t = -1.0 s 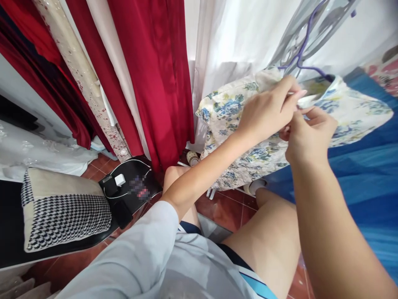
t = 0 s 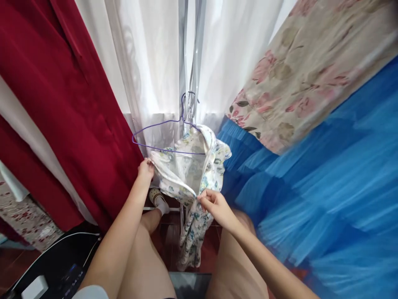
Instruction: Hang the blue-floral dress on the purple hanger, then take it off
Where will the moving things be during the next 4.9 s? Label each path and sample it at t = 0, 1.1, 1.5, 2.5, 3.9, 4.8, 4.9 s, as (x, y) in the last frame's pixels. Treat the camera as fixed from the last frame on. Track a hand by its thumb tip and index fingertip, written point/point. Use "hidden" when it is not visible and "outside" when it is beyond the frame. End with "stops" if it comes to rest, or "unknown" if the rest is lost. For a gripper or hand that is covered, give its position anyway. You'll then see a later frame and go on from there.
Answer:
blue-floral dress: (196, 183) (220, 217) (193, 193) (187, 181) (181, 199) (187, 195) (186, 195)
purple wire hanger: (179, 133) (179, 133) (179, 133) (184, 125) (207, 127) (198, 120) (197, 117)
left hand: (154, 157)/(153, 162) (193, 220)/(193, 221) (156, 189)/(158, 191) (152, 133)/(153, 135) (155, 162)/(177, 166) (176, 192)/(170, 182) (172, 193)/(167, 184)
right hand: (196, 197)/(202, 205) (251, 173)/(247, 175) (210, 134)/(212, 136) (233, 149)/(217, 152) (231, 164)/(242, 135) (239, 149)/(240, 123) (234, 146)/(237, 120)

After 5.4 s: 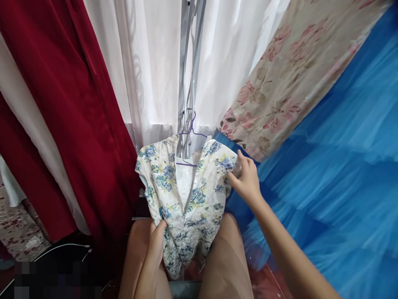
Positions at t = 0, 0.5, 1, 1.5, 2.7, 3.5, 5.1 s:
blue-floral dress: (187, 212) (187, 203) (195, 196) (189, 187) (196, 188) (207, 193) (211, 250)
left hand: (168, 221)/(165, 211) (175, 232)/(173, 222) (194, 236)/(194, 235) (190, 247)/(201, 241) (198, 153)/(198, 155) (158, 171)/(158, 174) (192, 247)/(177, 246)
right hand: (229, 174)/(237, 152) (180, 229)/(182, 224) (197, 236)/(203, 252) (201, 170)/(201, 179) (201, 154)/(202, 162) (215, 175)/(217, 183) unknown

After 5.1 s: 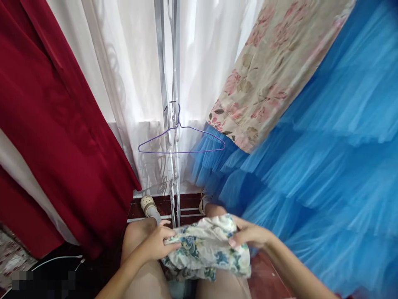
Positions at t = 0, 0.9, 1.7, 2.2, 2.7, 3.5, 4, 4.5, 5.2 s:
blue-floral dress: (205, 248) (188, 182) (187, 171) (184, 174) (177, 190) hidden hidden (167, 197) (171, 195)
purple wire hanger: (181, 138) (181, 138) (181, 138) (179, 131) (180, 129) hidden hidden (170, 139) (170, 139)
left hand: (185, 246)/(170, 247) (145, 183)/(148, 183) (143, 145)/(146, 146) (152, 145)/(150, 144) (121, 145)/(140, 146) unknown

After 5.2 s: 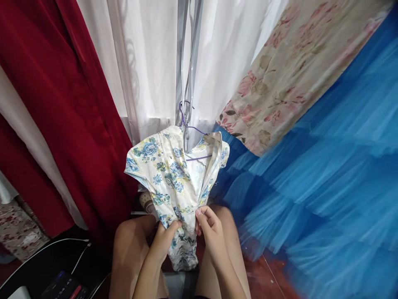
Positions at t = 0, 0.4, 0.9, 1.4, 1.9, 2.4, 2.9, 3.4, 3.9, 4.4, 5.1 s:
blue-floral dress: (179, 191) (179, 193) (181, 185) (181, 185) (182, 187) (182, 177) (188, 190) (188, 183) (184, 215) (216, 226) (179, 188)
left hand: (179, 221)/(176, 209) (166, 210)/(157, 202) (184, 221)/(185, 221) (184, 224)/(186, 226) (174, 159)/(176, 150) (151, 126)/(154, 128) (142, 155)/(143, 155) (145, 160)/(145, 162) (191, 169)/(191, 171) (208, 222)/(208, 216) (151, 177)/(152, 181)
right hand: (197, 211)/(197, 219) (193, 215)/(195, 225) (186, 218)/(188, 231) (188, 144)/(189, 153) (188, 144)/(189, 151) (188, 160)/(191, 166) (193, 182)/(200, 187) (187, 203)/(190, 206) (189, 212)/(187, 193) (225, 184)/(220, 188) (199, 138)/(198, 139)

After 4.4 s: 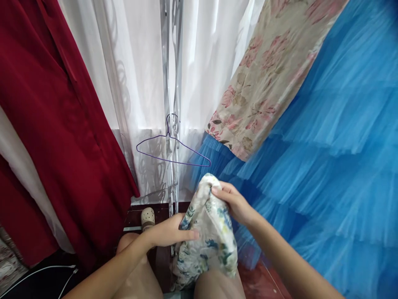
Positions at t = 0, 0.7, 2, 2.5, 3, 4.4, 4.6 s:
blue-floral dress: (206, 233) (170, 198) hidden hidden (165, 186) (173, 199) (171, 199)
purple wire hanger: (172, 149) (172, 149) hidden hidden (167, 126) (186, 133) (174, 136)
left hand: (198, 230)/(200, 223) (142, 188)/(143, 192) unknown
right hand: (212, 190)/(208, 194) (187, 147)/(187, 148) unknown

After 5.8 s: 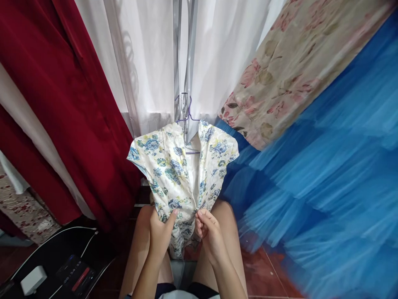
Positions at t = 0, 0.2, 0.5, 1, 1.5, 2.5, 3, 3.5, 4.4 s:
blue-floral dress: (183, 183) (189, 182) (188, 179) (179, 175) (182, 178) (191, 180) (212, 181) (191, 211) (205, 233)
left hand: (176, 210)/(167, 199) (183, 220)/(176, 208) (191, 222)/(193, 221) (178, 226)/(182, 229) (175, 166)/(178, 156) (144, 150)/(145, 152) (191, 169)/(193, 169) (194, 184)/(199, 186) (176, 227)/(176, 220)
right hand: (199, 212)/(198, 220) (197, 215)/(198, 229) (193, 217)/(191, 230) (191, 140)/(191, 143) (190, 136)/(188, 146) (193, 175)/(196, 186) (207, 197)/(210, 204) unknown

